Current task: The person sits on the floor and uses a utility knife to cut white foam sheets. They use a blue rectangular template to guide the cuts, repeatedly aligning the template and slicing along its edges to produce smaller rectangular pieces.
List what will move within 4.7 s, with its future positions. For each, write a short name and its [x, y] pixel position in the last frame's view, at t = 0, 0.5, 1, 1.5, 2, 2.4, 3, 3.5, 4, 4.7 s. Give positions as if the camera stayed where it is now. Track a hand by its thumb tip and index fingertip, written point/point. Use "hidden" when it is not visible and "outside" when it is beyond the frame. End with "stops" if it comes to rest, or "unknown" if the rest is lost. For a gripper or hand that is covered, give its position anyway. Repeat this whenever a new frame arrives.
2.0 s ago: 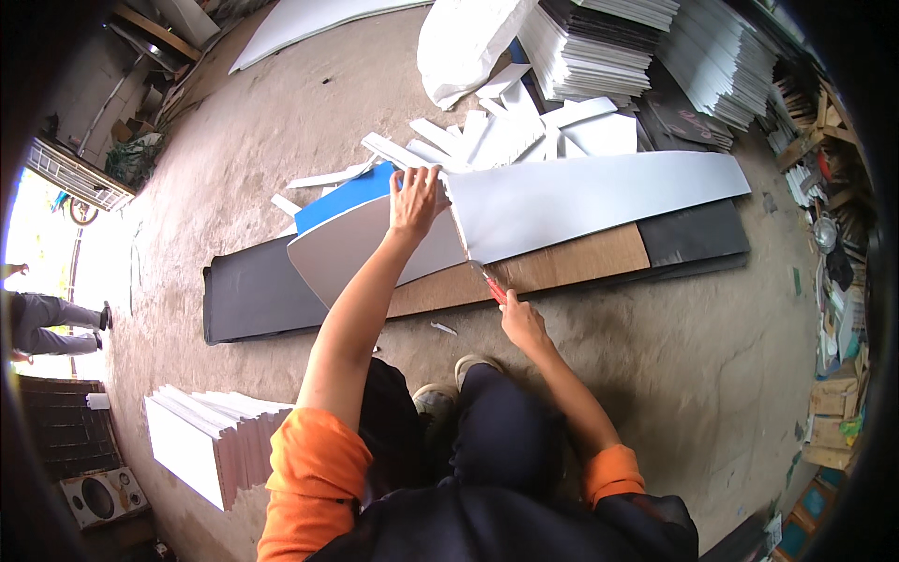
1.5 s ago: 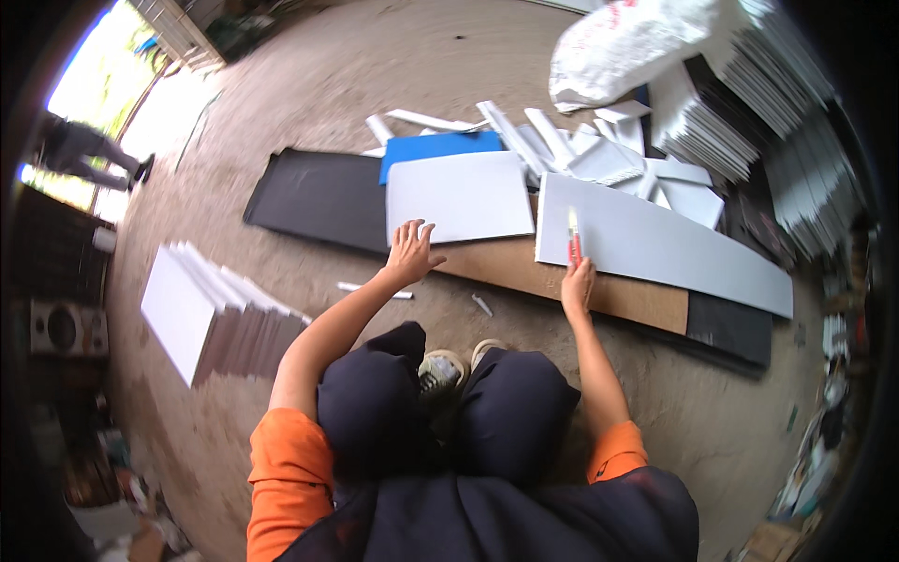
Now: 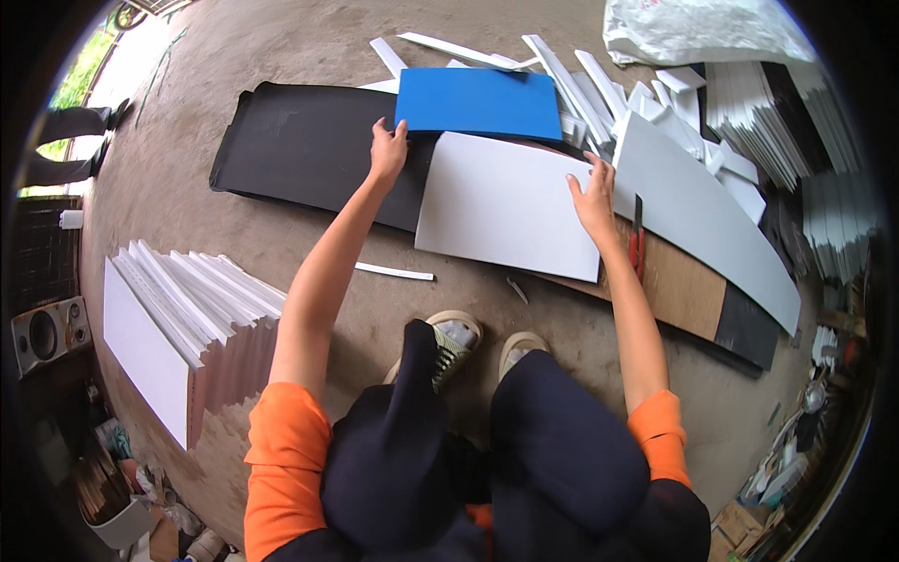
blue rectangular template: [478, 103] [485, 87] [517, 214] [519, 212] [539, 198] [545, 206] [554, 223] [549, 228] [556, 223] [524, 231]
rectangular white foam piece: [508, 205] [509, 205] [522, 157] [520, 154] [540, 151] [548, 159] [627, 218] [608, 239] [606, 266] [544, 174]
left hand: [403, 121]/[387, 118] [380, 139]/[382, 123] [415, 235]/[412, 212] [431, 193]/[410, 181] [436, 183]/[429, 154] [444, 185]/[438, 161] [563, 127]/[580, 95] [557, 149]/[576, 118] [520, 138]/[500, 61] [531, 182]/[536, 146]
right hand: [570, 177]/[589, 154] [630, 158]/[619, 151] [596, 255]/[619, 232] [592, 227]/[610, 215] [611, 225]/[625, 206] [605, 231]/[617, 217] [669, 194]/[712, 169] [592, 164]/[602, 136] [618, 177]/[643, 150] [617, 205]/[641, 153]

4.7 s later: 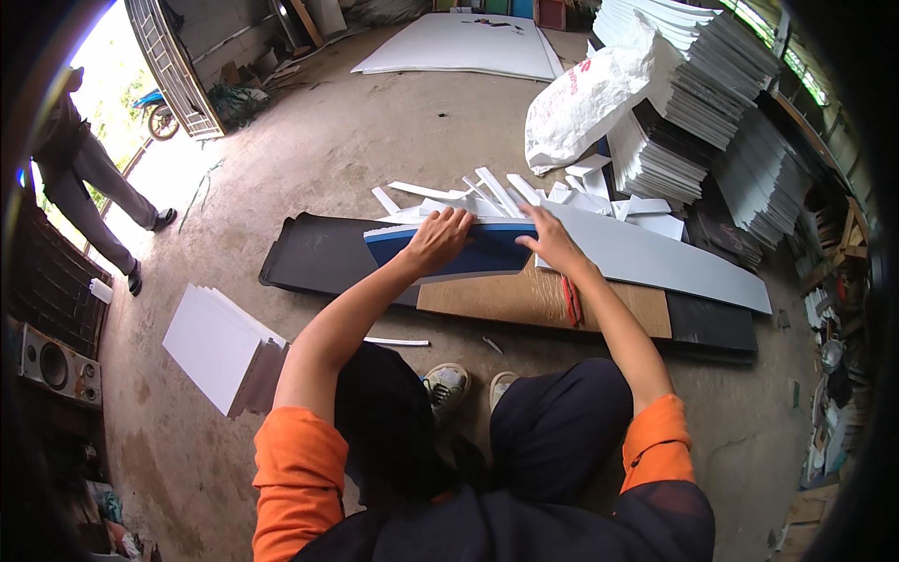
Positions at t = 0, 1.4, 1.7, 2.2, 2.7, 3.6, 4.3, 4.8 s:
red utility knife: [570, 298] [570, 298] [568, 284] [539, 291] [533, 291] [513, 270] [508, 262] [524, 310]
blue rectangular template: [464, 251] [450, 285] stops
rectangular white foam piece: [471, 228] [474, 338] [488, 331] [460, 326] [460, 326] [484, 321] [489, 324] [492, 324]
left hand: [470, 240]/[468, 220] [494, 269]/[487, 255] [493, 267]/[488, 253] [512, 256]/[509, 253] [528, 268]/[529, 273] [502, 312]/[499, 265] [502, 314]/[500, 267] [506, 319]/[499, 277]
right hand: [520, 240]/[523, 207] [507, 284]/[520, 267] [567, 295]/[582, 280] [542, 289]/[538, 294] [535, 289]/[531, 290] [518, 274]/[525, 269] [510, 269]/[515, 270] [531, 315]/[534, 316]

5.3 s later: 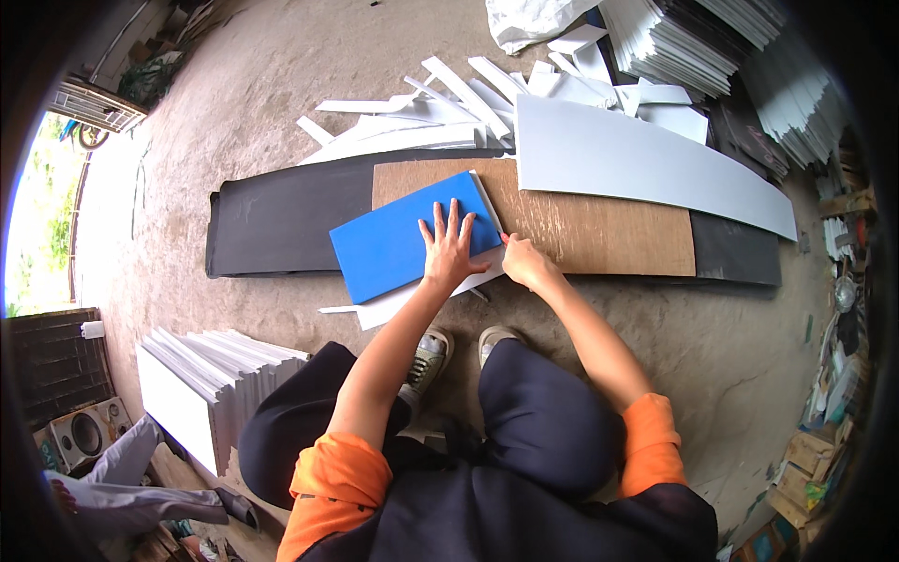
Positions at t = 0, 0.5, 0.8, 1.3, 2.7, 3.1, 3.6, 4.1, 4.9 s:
red utility knife: [504, 239] [513, 262] [512, 261] [483, 172] [516, 260] [547, 233] [508, 206] [515, 206] [572, 198]
blue rectangular template: [412, 237] [411, 234] [411, 229] [411, 223] [410, 218] [410, 215] [395, 210] [337, 184] [337, 184]
rectangular white foam piece: [400, 301] [395, 302] [398, 295] [399, 282] [397, 284] [403, 278] [445, 252] [421, 226] [445, 220]
left hand: [485, 266]/[471, 213] [485, 263]/[468, 211] [485, 278]/[469, 211] [489, 268]/[471, 202] [494, 260]/[470, 200] [493, 232]/[479, 191] [479, 220]/[482, 188] [450, 186]/[439, 153] [496, 129]/[486, 110]
right hand: [516, 251]/[519, 244] [522, 270]/[526, 267] [520, 273]/[527, 271] [487, 180]/[496, 178] [524, 269]/[526, 266] [537, 237]/[544, 232] [505, 222]/[521, 201] [512, 226]/[522, 204] [567, 216]/[560, 213]

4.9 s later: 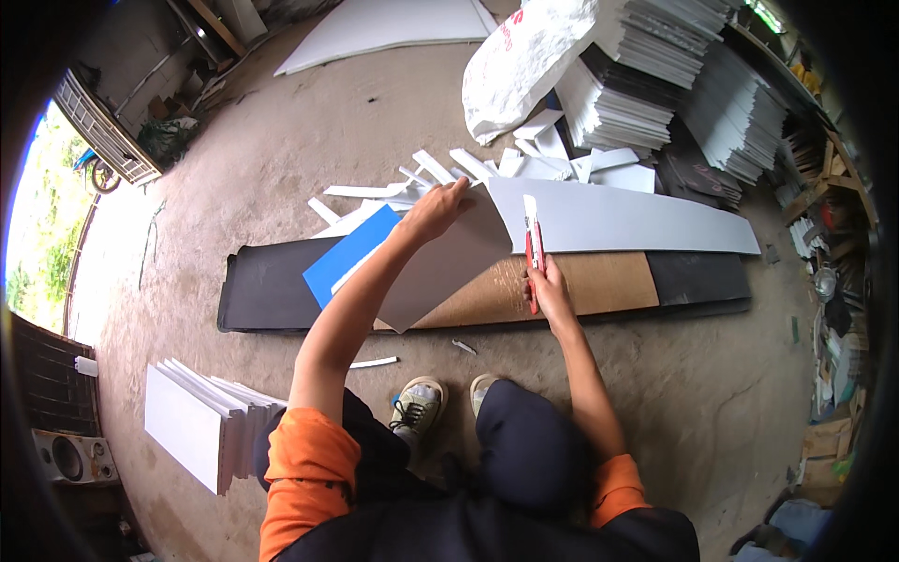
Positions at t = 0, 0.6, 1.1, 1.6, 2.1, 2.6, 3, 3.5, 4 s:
red utility knife: [534, 249] [479, 207] [439, 233] [444, 234] [446, 235] [452, 239] [465, 252] [475, 248] [478, 249]
rectangular white foam piece: [438, 261] [396, 280] [368, 290] [375, 292] [376, 291] [387, 289] [395, 290] [418, 280] [412, 275]
left hand: [473, 202]/[464, 189] [420, 211]/[405, 204] [384, 216]/[373, 209] [398, 213]/[384, 208] [398, 215]/[388, 205] [427, 230]/[413, 225] [432, 227]/[422, 221] [458, 228]/[445, 215] [465, 223]/[454, 215]
right hand: [532, 264]/[527, 264] [490, 229]/[505, 226] [453, 258]/[472, 252] [458, 257]/[476, 251] [461, 260]/[476, 252] [461, 262]/[474, 256] [480, 277]/[488, 272] [488, 267]/[493, 264] [490, 269]/[495, 267]

